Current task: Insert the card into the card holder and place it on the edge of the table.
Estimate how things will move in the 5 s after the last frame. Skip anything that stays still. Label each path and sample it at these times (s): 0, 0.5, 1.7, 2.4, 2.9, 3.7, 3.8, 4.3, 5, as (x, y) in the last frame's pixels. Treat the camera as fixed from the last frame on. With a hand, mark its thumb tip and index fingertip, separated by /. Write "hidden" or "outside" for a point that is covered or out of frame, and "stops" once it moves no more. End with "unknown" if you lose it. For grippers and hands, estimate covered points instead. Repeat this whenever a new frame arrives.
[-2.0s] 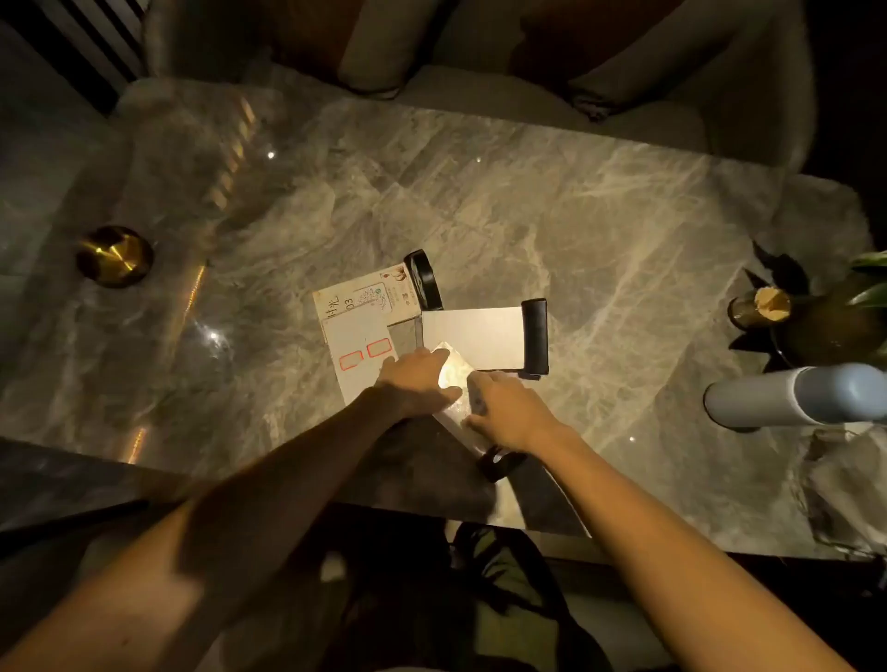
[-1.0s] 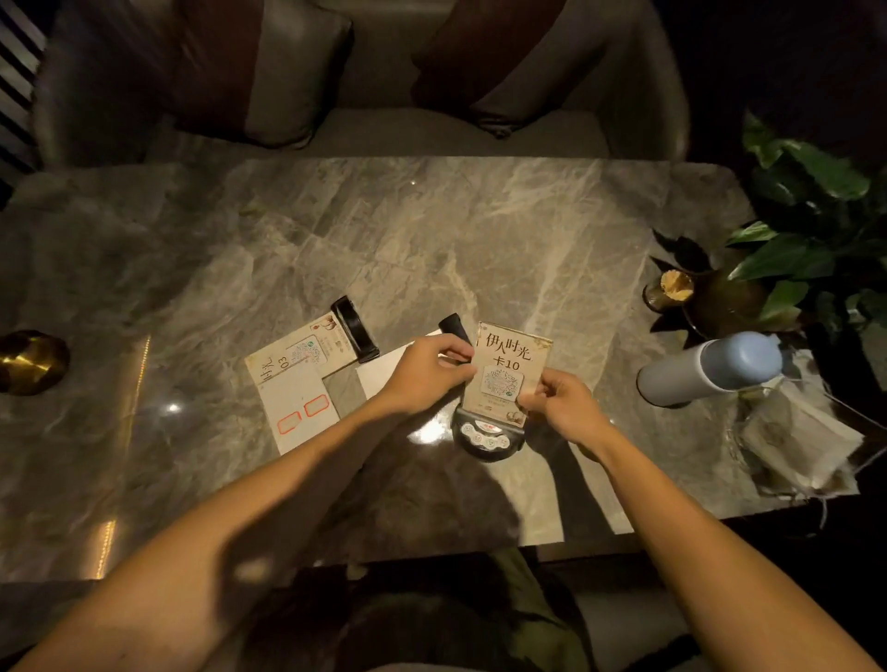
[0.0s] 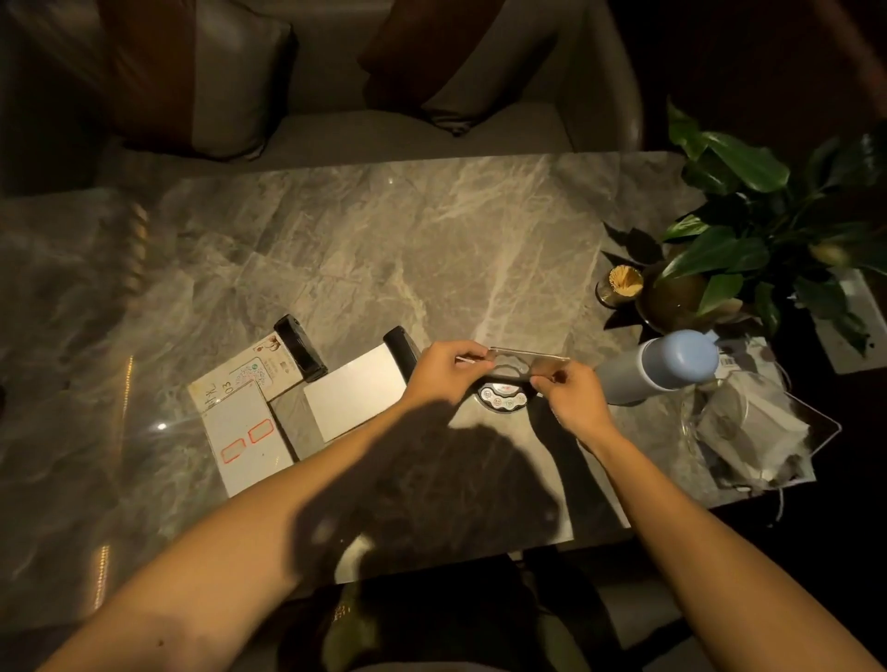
card holder with black base, card 10: (513, 374) (492, 373) stops
card holder with black base, card 02: (360, 387) (360, 387) (335, 371) (373, 367) (306, 393) stops
card holder with black base and red stickers, card 09: (248, 441) (248, 441) (248, 441) (248, 441) (235, 467) (248, 440) (253, 428) (272, 394) (317, 414)
left hand: (489, 364)/(489, 359) (387, 374)/(389, 351) (330, 352)/(350, 352) (367, 359)/(374, 346) (237, 417)/(222, 384) (232, 450)/(229, 436) (237, 431)/(233, 418) (270, 392)/(266, 376) (279, 414)/(282, 398)
right hand: (537, 381)/(533, 374) (467, 428)/(476, 418) (399, 395)/(389, 376) (432, 383)/(434, 376) (282, 428)/(293, 392) (274, 443)/(266, 412) (281, 434)/(272, 416) (281, 436)/(273, 409) (351, 418)/(341, 384)

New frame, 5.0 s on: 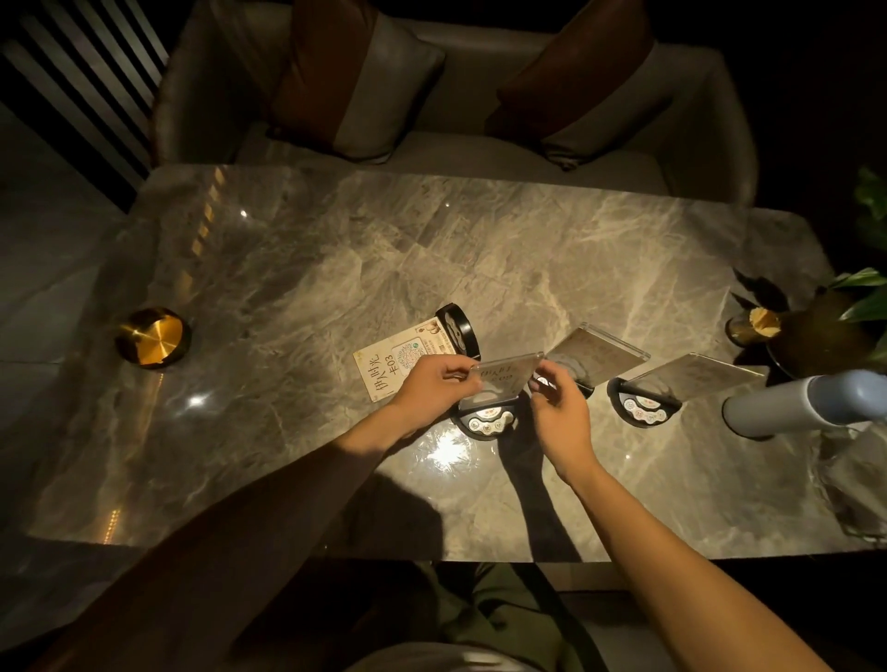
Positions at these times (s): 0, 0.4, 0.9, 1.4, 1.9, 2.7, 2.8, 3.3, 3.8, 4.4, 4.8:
card holder with black base, card 10: (675, 385) (675, 385) (675, 385) (675, 385) (675, 385) (675, 385) (675, 385) (675, 385) (675, 385) (678, 389) (679, 359)
card holder with black base, card 02: (588, 359) (588, 359) (588, 359) (588, 359) (588, 359) (588, 359) (588, 359) (588, 359) (588, 359) (630, 367) (627, 367)
card holder with black base, card 03: (412, 353) (412, 353) (414, 348) (410, 356) (423, 316) (477, 298) (479, 296) stops
left hand: (483, 385)/(492, 371) (449, 362)/(458, 341) (419, 357)/(386, 300) (399, 388)/(378, 338) (401, 320)/(384, 301) (476, 287)/(480, 284) (479, 284)/(484, 282) (594, 287)/(590, 260) (619, 351)/(639, 333) (602, 339)/(623, 348) (660, 352)/(656, 328)
right hand: (536, 401)/(530, 368) (562, 326)/(542, 297) (419, 337)/(402, 283) (426, 344)/(408, 329) (438, 307)/(430, 297) (499, 301)/(496, 303) (507, 304)/(501, 302) (611, 276)/(611, 244) (726, 372)/(720, 323) (726, 372)/(696, 361) (712, 330)/(694, 322)

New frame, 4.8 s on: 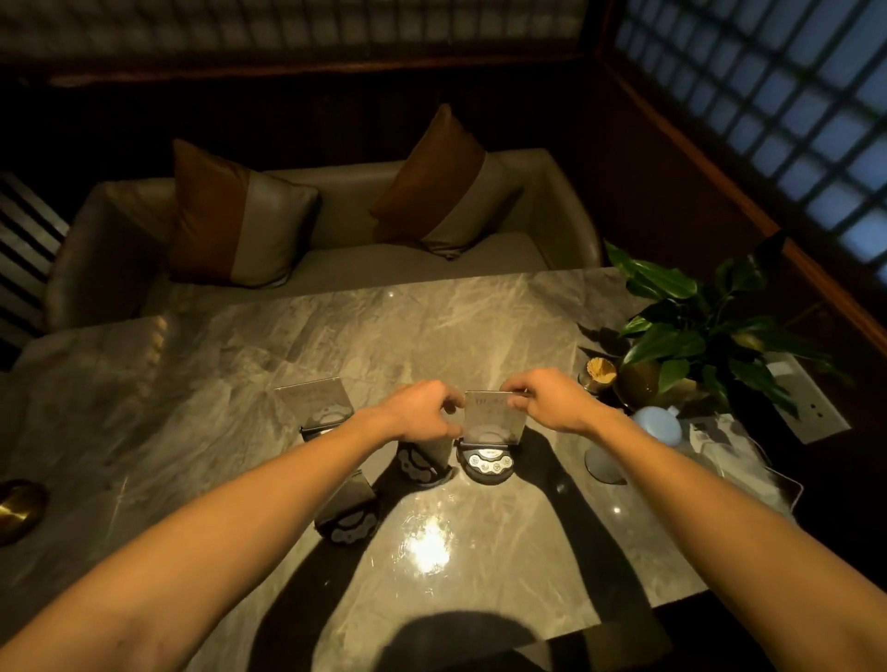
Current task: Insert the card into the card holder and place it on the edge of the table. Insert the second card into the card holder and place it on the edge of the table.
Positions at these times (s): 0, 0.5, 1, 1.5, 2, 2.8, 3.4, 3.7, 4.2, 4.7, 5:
card holder with black base, card 10: (491, 432) (518, 375) (596, 271) (644, 187) (641, 230) (635, 235) (631, 243) stops
left hand: (461, 432)/(465, 408) (487, 343)/(489, 348) (556, 247)/(555, 250) (616, 185)/(615, 185) (616, 231)/(620, 226) (615, 237)/(618, 232) (616, 218)/(614, 221) (597, 216)/(577, 216) (479, 282)/(460, 272) (396, 412)/(418, 386) (412, 423)/(418, 413)
right hand: (509, 400)/(498, 395) (533, 319)/(529, 321) (614, 249)/(608, 234) (661, 181)/(660, 172) (656, 222)/(654, 219) (652, 228)/(649, 224) (657, 231)/(665, 221) (641, 222)/(641, 207) (497, 292)/(495, 243) (434, 444)/(426, 399) (446, 440)/(449, 437)

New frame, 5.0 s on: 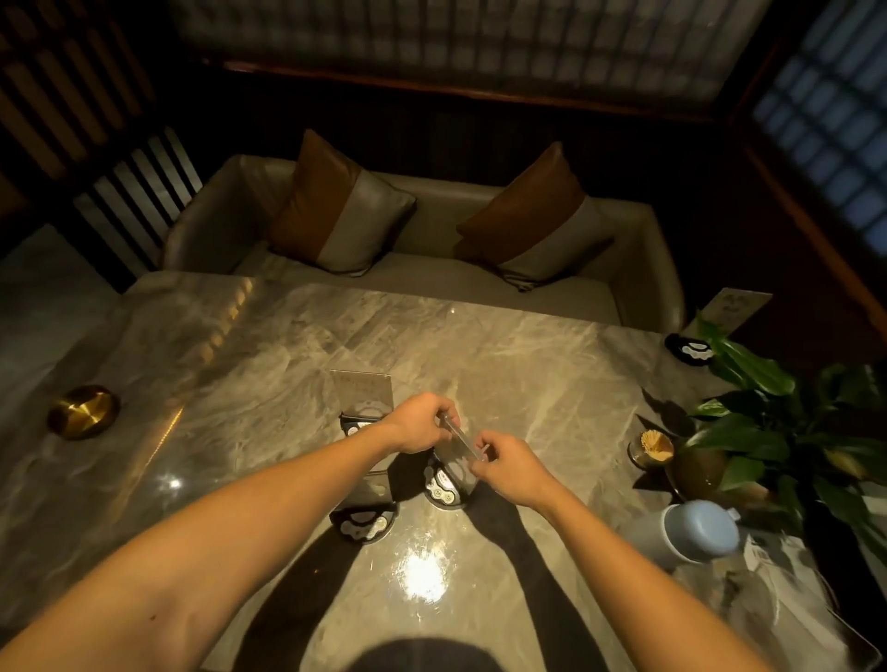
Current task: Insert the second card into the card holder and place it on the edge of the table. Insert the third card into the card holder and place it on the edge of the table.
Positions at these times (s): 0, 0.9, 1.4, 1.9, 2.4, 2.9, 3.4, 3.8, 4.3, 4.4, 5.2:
card holder with black base, card 02: (452, 459) (599, 318) (664, 292) (672, 298) (678, 300) (678, 304) (675, 307) (665, 314) stops
left hand: (446, 439)/(455, 431) (589, 286)/(590, 285) (654, 273)/(648, 273) (661, 288)/(658, 284) (669, 293)/(669, 288) (671, 292)/(671, 287) (668, 297)/(670, 291) (663, 287)/(651, 274) (562, 261)/(543, 239) (515, 267)/(498, 243) (347, 405)/(348, 383)
right hand: (475, 467)/(480, 465) (629, 288)/(628, 285) (690, 275)/(689, 272) (698, 286)/(692, 283) (704, 288)/(699, 286) (706, 291)/(702, 288) (705, 295)/(698, 290) (695, 289)/(690, 267) (579, 290)/(595, 244) (538, 298)/(557, 248) (371, 407)/(375, 378)

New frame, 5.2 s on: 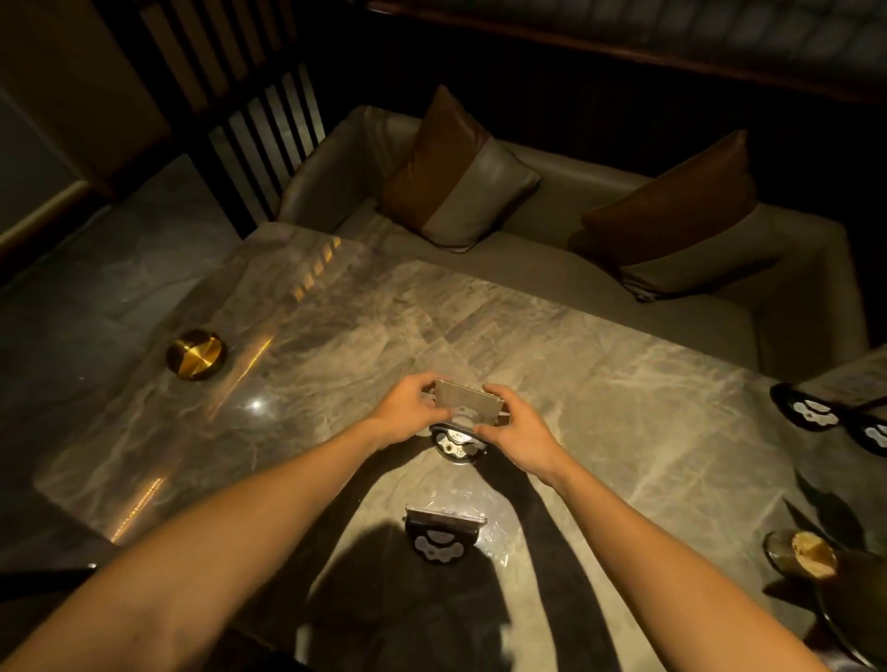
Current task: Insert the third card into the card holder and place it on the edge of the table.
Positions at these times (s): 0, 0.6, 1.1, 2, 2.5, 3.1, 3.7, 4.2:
card holder with black base, card 03: (463, 417) (534, 396) (693, 350) (784, 356) (791, 357) (792, 355) (780, 359) (780, 359)
left hand: (446, 419)/(451, 394) (524, 371)/(531, 365) (697, 324)/(698, 318) (773, 343)/(777, 340) (784, 346)/(782, 345) (775, 345)/(774, 339) (786, 315)/(754, 285) (620, 360)/(585, 306)
right hand: (473, 430)/(480, 395) (568, 382)/(558, 360) (755, 339)/(756, 333) (840, 338)/(825, 334) (843, 346)/(833, 342) (841, 349)/(830, 340) (810, 333)/(814, 290) (615, 401)/(647, 317)

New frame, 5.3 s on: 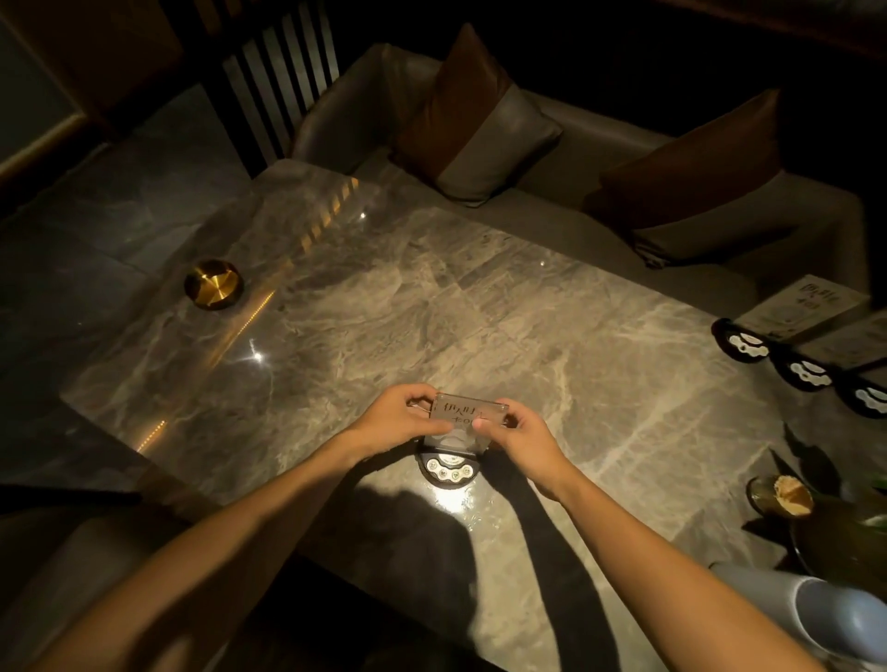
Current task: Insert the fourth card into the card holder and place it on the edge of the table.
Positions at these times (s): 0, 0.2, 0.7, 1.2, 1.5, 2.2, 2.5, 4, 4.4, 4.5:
card holder with black base and red stickers, card 09: (457, 434) (474, 430) (588, 351) (702, 271) (731, 263) (743, 274) (747, 274) (756, 278) stops
left hand: (449, 428)/(450, 413) (457, 411)/(461, 402) (564, 328)/(574, 318) (679, 254)/(687, 249) (705, 254)/(713, 249) (715, 269)/(721, 264) (717, 269)/(722, 265) (761, 271)/(756, 269) stops
right hand: (483, 432)/(480, 423) (505, 419)/(494, 407) (612, 338)/(608, 327) (730, 266)/(737, 262) (756, 259)/(761, 259) (772, 268)/(773, 268) (774, 271)/(777, 270) (830, 300)/(820, 297) stops

